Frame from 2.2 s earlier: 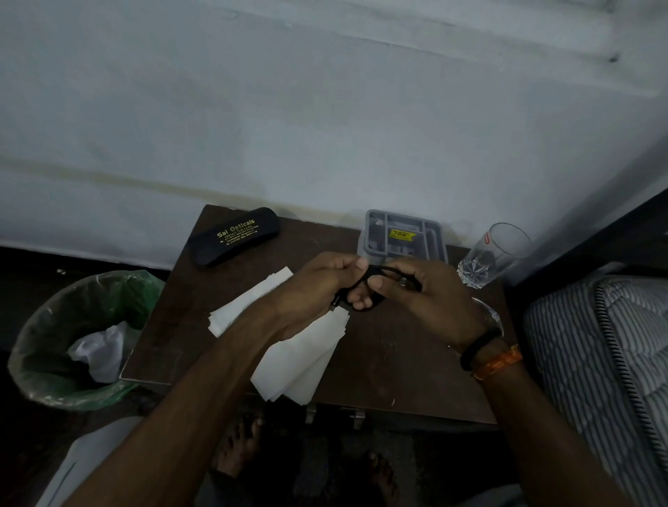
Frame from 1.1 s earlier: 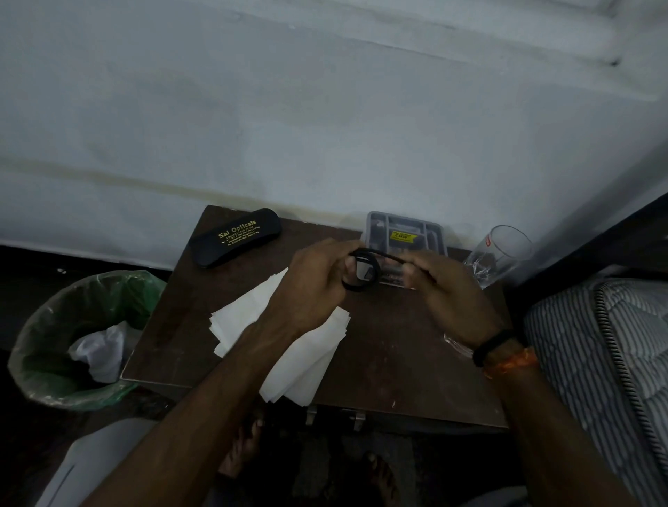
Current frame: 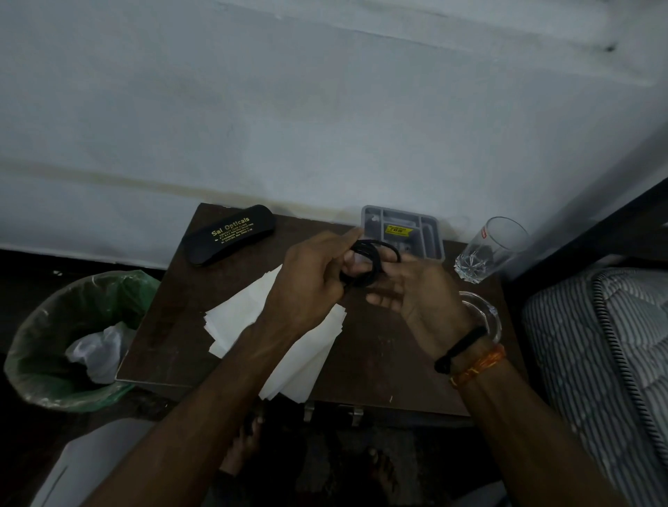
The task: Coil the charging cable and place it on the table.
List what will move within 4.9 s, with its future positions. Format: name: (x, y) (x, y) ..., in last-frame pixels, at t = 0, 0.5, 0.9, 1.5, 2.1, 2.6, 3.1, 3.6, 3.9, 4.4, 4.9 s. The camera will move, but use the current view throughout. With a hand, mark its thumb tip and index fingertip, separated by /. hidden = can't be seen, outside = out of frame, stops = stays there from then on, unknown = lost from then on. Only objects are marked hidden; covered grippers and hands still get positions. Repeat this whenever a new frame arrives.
black charging cable: (364, 261) (365, 259) (329, 246) (351, 248) (350, 257) (358, 260) (324, 246) (344, 258) (331, 259) (335, 265) (337, 284)
left hand: (344, 266)/(355, 226) (345, 263)/(352, 224) (311, 234)/(311, 208) (337, 247)/(343, 231) (337, 248)/(339, 226) (349, 260)/(353, 236) (317, 236)/(325, 221) (336, 257)/(344, 246) (323, 248)/(330, 236) (321, 252)/(334, 244) (323, 267)/(325, 270)
right hand: (382, 266)/(365, 251) (348, 279)/(352, 263) (354, 307)/(352, 280) (369, 270)/(368, 261) (367, 269)/(365, 258) (358, 271)/(353, 258) (351, 296)/(356, 274) (335, 274)/(351, 268) (344, 277)/(351, 275) (327, 287)/(344, 294) (328, 289)/(328, 289)

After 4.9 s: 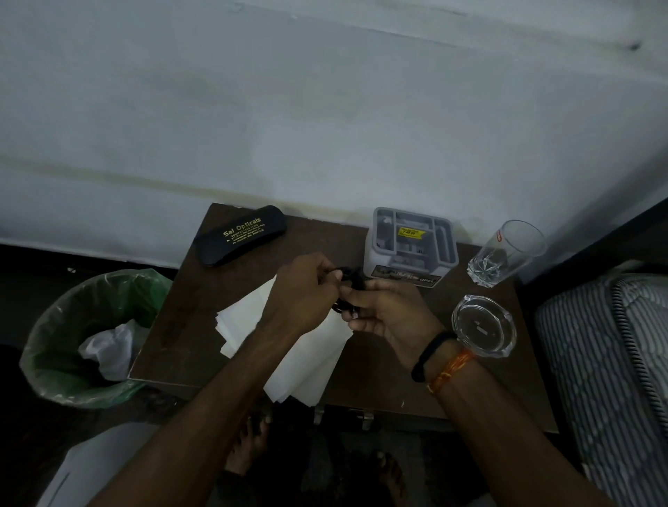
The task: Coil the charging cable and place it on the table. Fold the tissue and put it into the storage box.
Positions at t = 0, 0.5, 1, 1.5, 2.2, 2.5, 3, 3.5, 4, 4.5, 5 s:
black charging cable: (350, 286) (333, 274) (326, 244) stops
stack of white tissues: (297, 347) (297, 347) (297, 347) (297, 347) (297, 347) (297, 347) (291, 334) (284, 333) (334, 294) (395, 288) (402, 296)
left hand: (335, 269)/(337, 273) (285, 275)/(273, 276) (276, 319)/(249, 286) (274, 323)/(246, 283) (268, 307)/(252, 287) (273, 307)/(254, 287) (266, 294)/(262, 285) (258, 315)/(259, 310) (309, 254)/(275, 243) (387, 275)/(384, 253) (399, 292)/(395, 263)
right hand: (341, 292)/(340, 292) (329, 275)/(336, 276) (321, 245)/(331, 252) (334, 250)/(346, 236) (340, 258)/(331, 250) (331, 253)/(332, 241) (304, 333)/(324, 299) (305, 330)/(316, 301) (348, 300)/(349, 274) (402, 313)/(401, 276) (419, 307)/(414, 278)

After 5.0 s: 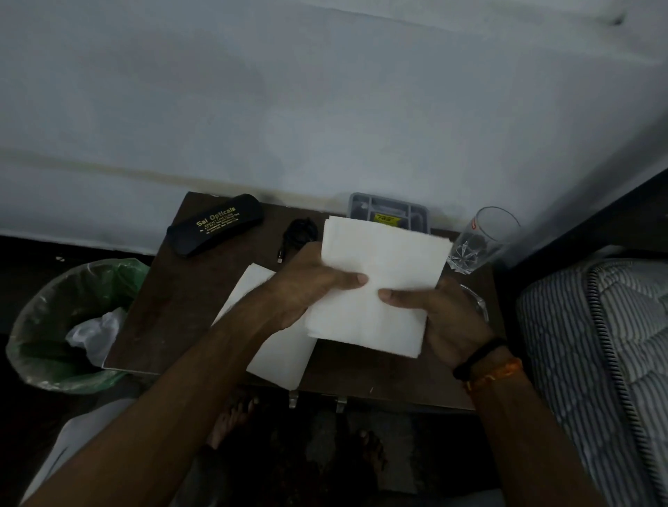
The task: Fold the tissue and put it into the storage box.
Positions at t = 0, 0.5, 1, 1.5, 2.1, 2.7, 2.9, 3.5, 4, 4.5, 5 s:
stack of white tissues: (376, 285) (390, 262) (392, 268) (391, 280) (378, 267) (378, 268) (375, 274) (378, 280) (376, 277) (368, 272) (367, 283)
left hand: (365, 282)/(363, 254) (370, 272)/(365, 238) (371, 272)/(368, 241) (373, 285)/(365, 255) (360, 272)/(361, 247) (356, 267)/(353, 246) (353, 268)/(355, 250) (344, 263)/(358, 264) (338, 258)/(354, 261) (331, 251)/(344, 255) (333, 260)/(347, 264)
right hand: (383, 298)/(382, 269) (389, 282)/(400, 247) (398, 284)/(409, 256) (394, 292)/(405, 259) (387, 290)/(385, 265) (385, 276)/(379, 262) (384, 276)/(379, 264) (404, 279)/(399, 275) (404, 289)/(414, 280) (428, 264)/(417, 255) (383, 289)/(376, 266)

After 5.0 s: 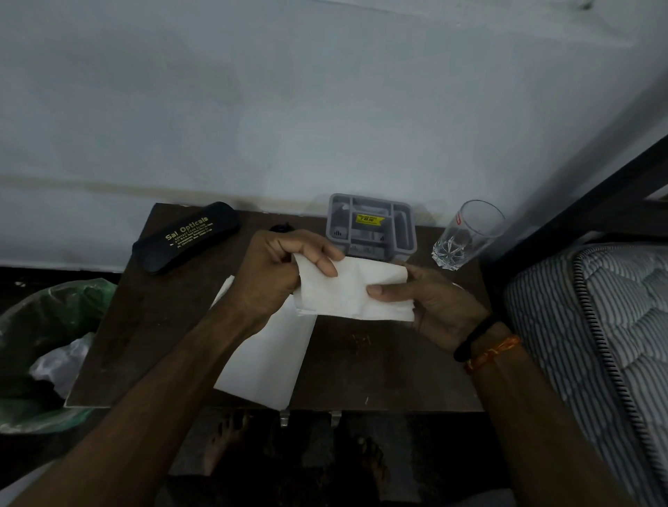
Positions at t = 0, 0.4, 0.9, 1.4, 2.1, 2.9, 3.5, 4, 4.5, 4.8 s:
stack of white tissues: (353, 289) (358, 292) (347, 306) (344, 306) (336, 253) (431, 210) (426, 197) (367, 198) (379, 193) (385, 194)
gray plastic storage box: (371, 228) (371, 228) (371, 228) (371, 228) (371, 228) (371, 228) (359, 260) (360, 272) stops
left hand: (315, 268)/(330, 271) (322, 275)/(336, 276) (342, 279)/(334, 271) (353, 318)/(356, 301) (342, 262)/(332, 240) (328, 268)/(333, 229) (320, 284)/(320, 272) (338, 239)/(328, 222) (350, 235)/(343, 221) (351, 230)/(348, 226)
right hand: (371, 294)/(361, 270) (371, 290)/(361, 267) (370, 294)/(364, 272) (403, 239)/(398, 243) (343, 272)/(346, 265) (411, 238)/(417, 225) (410, 227)/(418, 212) (363, 233)/(364, 210) (369, 236)/(380, 230) (382, 231)/(388, 232)

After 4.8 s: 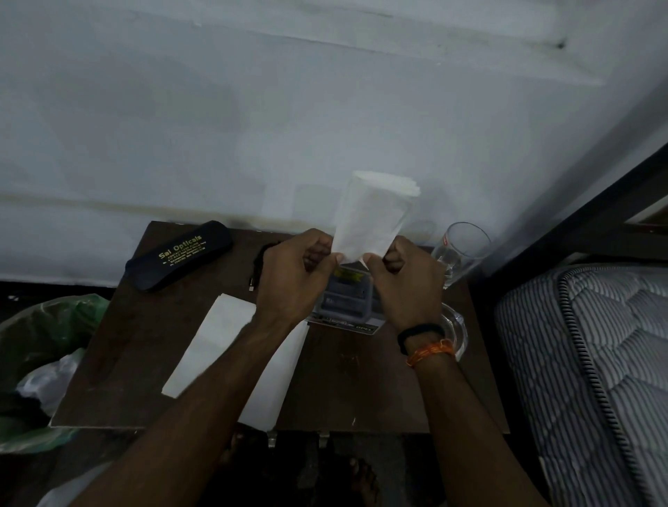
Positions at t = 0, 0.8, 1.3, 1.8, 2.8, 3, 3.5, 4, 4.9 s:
stack of white tissues: (373, 217) (367, 229) (364, 227) (366, 230) (364, 243) stops
stack of white tissues: (239, 361) (239, 361) (239, 361) (239, 361) (239, 361) (239, 361) (239, 361) (190, 385) (179, 381)
left hand: (339, 252)/(336, 247) (336, 255)/(331, 271) (342, 253)/(333, 243) (347, 243)/(340, 230) (346, 245)/(340, 241) (350, 247)/(338, 234) (256, 285)/(240, 286) (233, 331)/(206, 319) (234, 333)/(236, 309)
right hand: (370, 253)/(376, 253) (366, 263)/(366, 260) (368, 253)/(379, 270) (373, 237)/(377, 240) (373, 247)/(376, 248) (374, 252)/(379, 235) (305, 346)/(300, 350) (300, 331)/(309, 327) (264, 371)/(292, 316)

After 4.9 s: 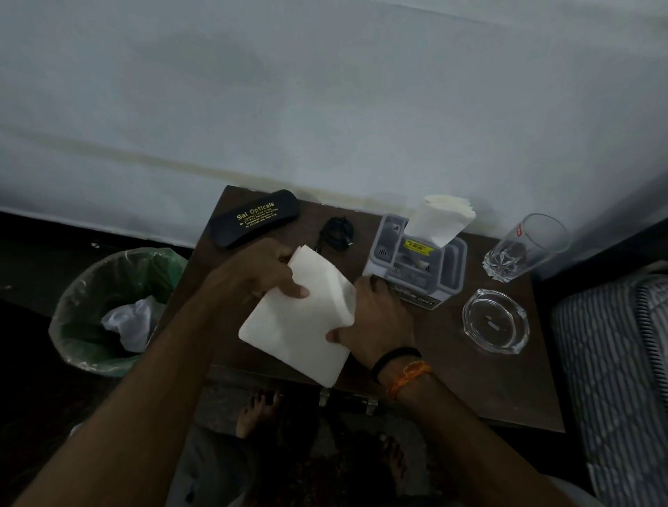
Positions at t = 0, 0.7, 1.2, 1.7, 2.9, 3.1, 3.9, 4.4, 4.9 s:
stack of white tissues: (302, 316) (317, 282) (337, 276) (357, 277) (371, 278) (372, 287) (376, 290) (387, 274) (403, 270)
left hand: (304, 295)/(304, 274) (312, 255)/(328, 241) (315, 254)/(327, 239) (328, 256)/(339, 241) (348, 278)/(344, 243) (345, 282)/(346, 252) (350, 292)/(340, 260) (354, 293)/(360, 259) (378, 263)/(379, 246)
right hand: (326, 334)/(354, 287) (343, 285)/(338, 271) (356, 277)/(342, 257) (370, 281)/(356, 256) (370, 288)/(382, 250) (370, 296)/(382, 262) (371, 301)/(387, 266) (390, 294)/(387, 268) (399, 285)/(393, 255)

